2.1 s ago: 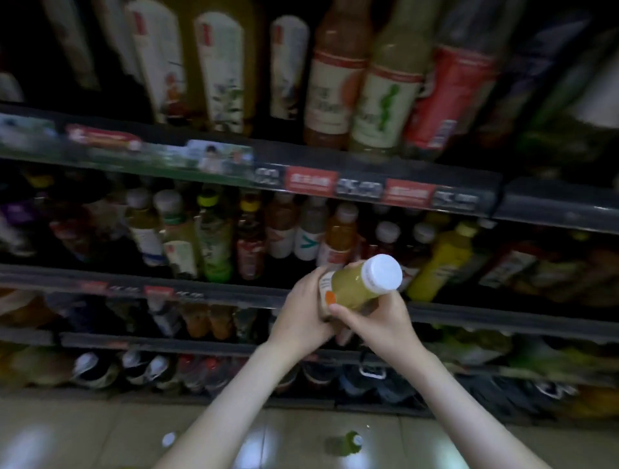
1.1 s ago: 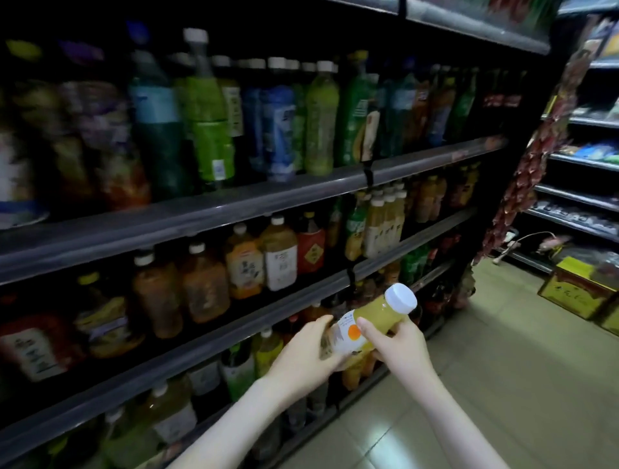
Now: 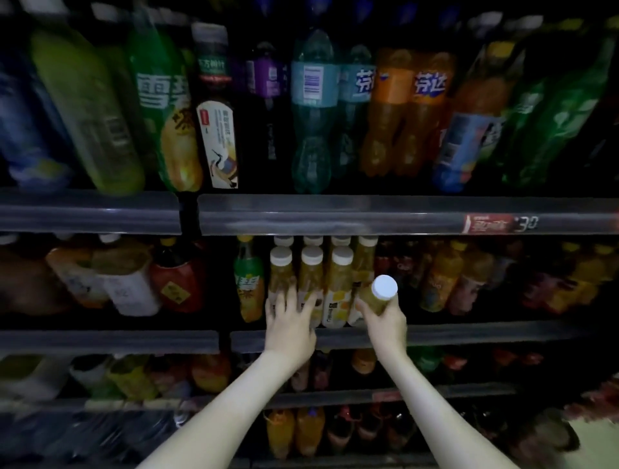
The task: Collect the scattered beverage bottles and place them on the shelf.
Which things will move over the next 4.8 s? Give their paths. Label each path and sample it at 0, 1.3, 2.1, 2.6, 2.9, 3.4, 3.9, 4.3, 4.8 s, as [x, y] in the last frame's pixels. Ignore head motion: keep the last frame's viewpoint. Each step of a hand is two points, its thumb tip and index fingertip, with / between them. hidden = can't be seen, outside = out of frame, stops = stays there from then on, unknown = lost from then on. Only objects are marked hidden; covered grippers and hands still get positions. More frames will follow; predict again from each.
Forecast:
yellow juice bottle with white cap: [372, 299] [340, 277] stops
green Sprite bottle with yellow cap: [164, 106] [160, 83] [188, 241] [201, 312] [216, 297] [221, 276] [216, 279] [209, 274] [206, 283]
left hand: [311, 322]/[313, 283] [194, 142]/[125, 82] unknown
right hand: [358, 298]/[376, 289] [211, 165]/[217, 123] unknown

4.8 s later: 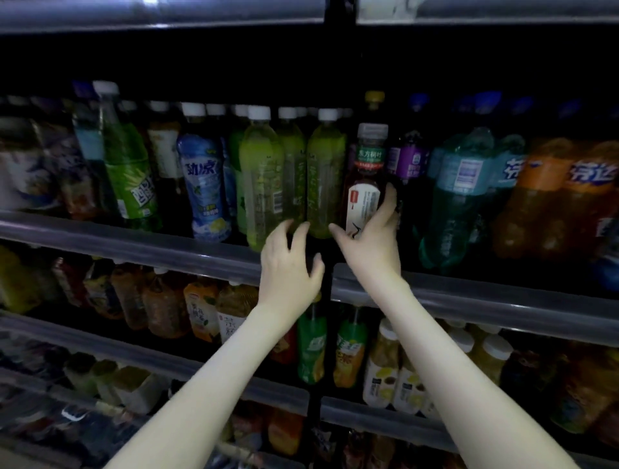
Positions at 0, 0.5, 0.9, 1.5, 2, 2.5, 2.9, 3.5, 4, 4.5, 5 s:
dark tea bottle with white label: [366, 189] [375, 186] [85, 368] outside outside outside outside outside outside outside outside
left hand: [315, 256]/[304, 226] [298, 291]/[280, 239] [114, 438]/[96, 392] outside outside outside outside outside outside outside outside
right hand: [332, 222]/[390, 181] [317, 228]/[385, 183] [56, 415]/[105, 349] outside outside outside outside outside outside outside outside

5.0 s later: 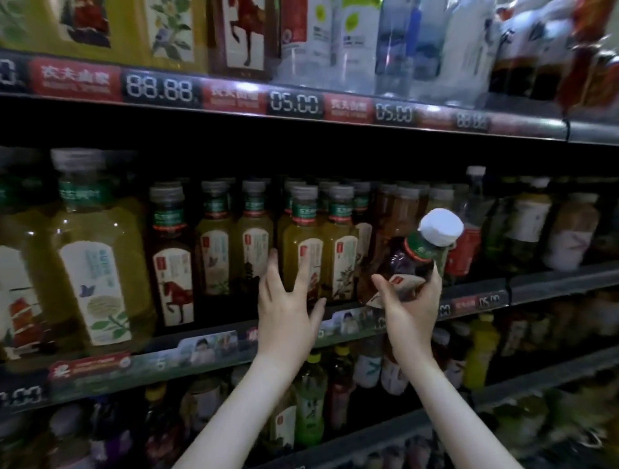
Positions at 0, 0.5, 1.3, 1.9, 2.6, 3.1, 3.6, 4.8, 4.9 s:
dark tea bottle with white label: [411, 263] [375, 246] [369, 247] [369, 247] [369, 247] hidden hidden hidden hidden
clear soda bottle with red label: [468, 227] [468, 227] [468, 227] [468, 227] [506, 227] outside outside outside outside
left hand: [325, 300]/[305, 250] [344, 280]/[304, 237] [357, 309]/[342, 261] [440, 312]/[430, 274] [491, 282]/[484, 243] outside outside outside outside
right hand: [375, 274]/[415, 250] [360, 257]/[391, 233] [394, 288]/[396, 252] [490, 284]/[512, 253] [489, 256]/[499, 232] outside outside outside outside

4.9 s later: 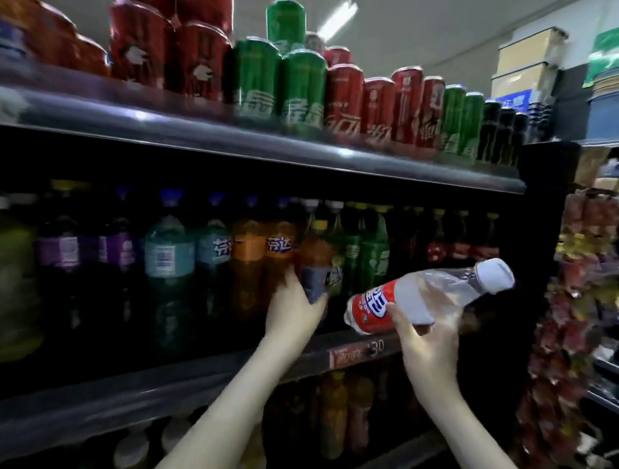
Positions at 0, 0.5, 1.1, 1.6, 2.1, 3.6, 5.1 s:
clear soda bottle with red label: [424, 298] [355, 268] [317, 265] stops
orange drink bottle with blue label: [314, 266] [284, 258] [309, 281] [422, 412] [398, 399] [408, 377] hidden
left hand: [327, 291]/[299, 262] [316, 275]/[287, 257] [338, 304]/[314, 270] [407, 435]/[376, 385] [361, 422]/[354, 378] [370, 443]/[360, 399] [201, 325]/[164, 286]
right hand: [388, 306]/[421, 276] [337, 278]/[355, 253] [338, 285]/[351, 251] [412, 442]/[417, 409] [389, 413]/[395, 397] [391, 436]/[384, 384] [304, 291]/[336, 254]

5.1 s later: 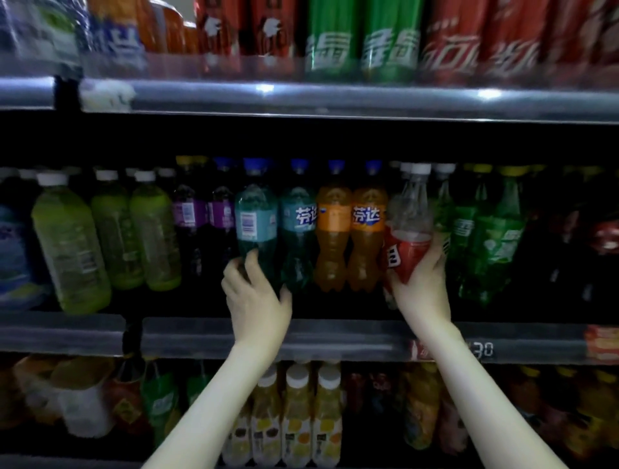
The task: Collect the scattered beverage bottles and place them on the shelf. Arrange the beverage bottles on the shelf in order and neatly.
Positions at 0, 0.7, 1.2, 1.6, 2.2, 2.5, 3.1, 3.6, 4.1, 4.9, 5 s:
green soda bottle with white cap: hidden outside outside outside outside outside outside outside [557, 288] [448, 236] [451, 234]
left hand: [282, 288]/[251, 249] [270, 281]/[244, 222] [227, 279]/[206, 231] [73, 292]/[57, 255] outside outside outside outside/[363, 385] [416, 272]/[396, 214] [427, 273]/[403, 220] [417, 280]/[396, 227]
right hand: [390, 269]/[435, 231] [262, 276]/[285, 221] [248, 272]/[280, 222] [137, 284]/[147, 228] outside outside outside [309, 449]/[380, 424] [462, 294]/[497, 279] [430, 283]/[469, 245] [430, 286]/[471, 245]

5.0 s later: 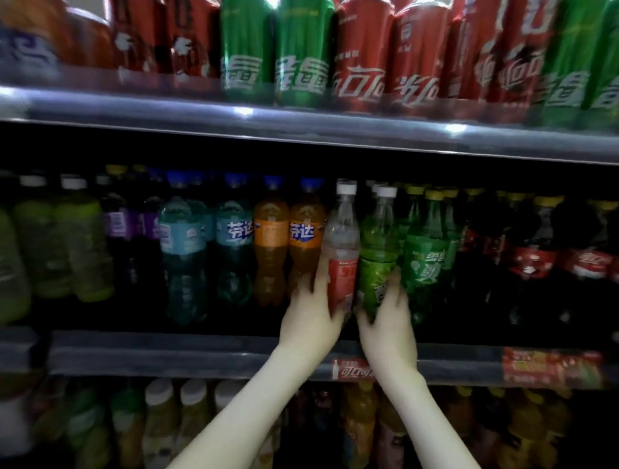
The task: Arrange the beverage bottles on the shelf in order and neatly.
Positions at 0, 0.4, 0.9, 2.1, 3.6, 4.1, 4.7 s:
teal Fanta bottle with blue cap: outside outside outside outside [366, 330] [484, 290] [490, 259]
left hand: [343, 298]/[323, 244] [163, 321]/[147, 272] outside outside [236, 330]/[239, 279] [386, 294]/[364, 238] [388, 289]/[368, 239]
right hand: [357, 304]/[398, 264] [193, 322]/[220, 265] outside outside [305, 338]/[353, 314] [430, 302]/[477, 285] [445, 274]/[488, 255]

